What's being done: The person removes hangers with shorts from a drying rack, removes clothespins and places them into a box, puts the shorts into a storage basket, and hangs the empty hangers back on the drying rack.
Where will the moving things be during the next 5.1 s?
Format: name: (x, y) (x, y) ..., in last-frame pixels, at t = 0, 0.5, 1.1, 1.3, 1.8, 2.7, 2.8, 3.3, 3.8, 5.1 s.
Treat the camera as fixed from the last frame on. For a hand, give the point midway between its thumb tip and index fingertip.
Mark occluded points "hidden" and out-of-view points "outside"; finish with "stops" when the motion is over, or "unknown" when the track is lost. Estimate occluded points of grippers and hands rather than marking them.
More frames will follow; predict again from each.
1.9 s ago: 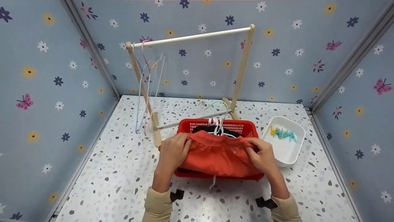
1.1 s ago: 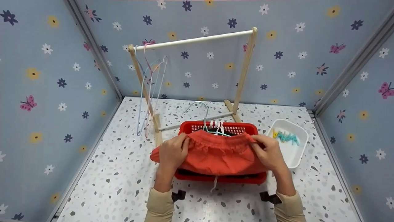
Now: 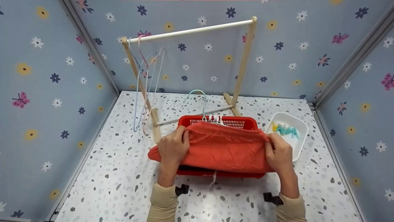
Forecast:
red-orange shorts: (223, 149) (224, 148) (221, 147) (221, 149) (222, 151) (225, 156) (225, 157) (224, 157) stops
mint green wire hanger: (206, 128) (206, 127) (208, 126) (205, 127) (204, 129) (220, 139) (222, 139) (237, 138) (244, 138) (263, 130)
left hand: (182, 128) (182, 127) (184, 127) (181, 128) (182, 129) (197, 131) (199, 131) (192, 130) (191, 128) (182, 129)
right hand: (261, 135) (266, 139) (255, 139) (258, 140) (266, 141) (259, 136) (261, 136) (277, 136) (285, 139) (303, 142)

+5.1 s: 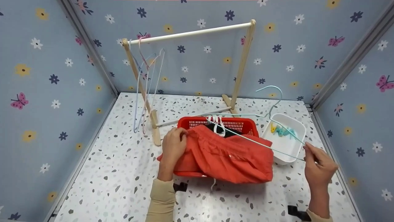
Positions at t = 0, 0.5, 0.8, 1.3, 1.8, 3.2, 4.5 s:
mint green wire hanger: (262, 131) (259, 122) (249, 118) (221, 113) (201, 116) (179, 75) (169, 82)
left hand: (182, 131) (164, 124) (134, 105) (115, 77) (127, 63) (132, 63) (133, 63)
right hand: (301, 143) (295, 140) (288, 136) (264, 129) (247, 121) (194, 87) (180, 127)

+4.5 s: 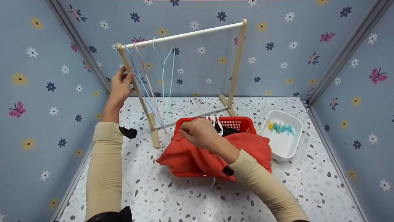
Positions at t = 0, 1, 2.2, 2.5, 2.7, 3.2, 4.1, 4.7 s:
red-orange shorts: (215, 157) (215, 157) (215, 153) (215, 149) (214, 146) stops
left hand: (128, 67) (128, 97) (172, 156) (177, 148) (183, 143) (201, 145) (186, 141) (193, 148)
right hand: (177, 128) (209, 134) (250, 156) (249, 151) (246, 140) (228, 129) (238, 137) (236, 142)

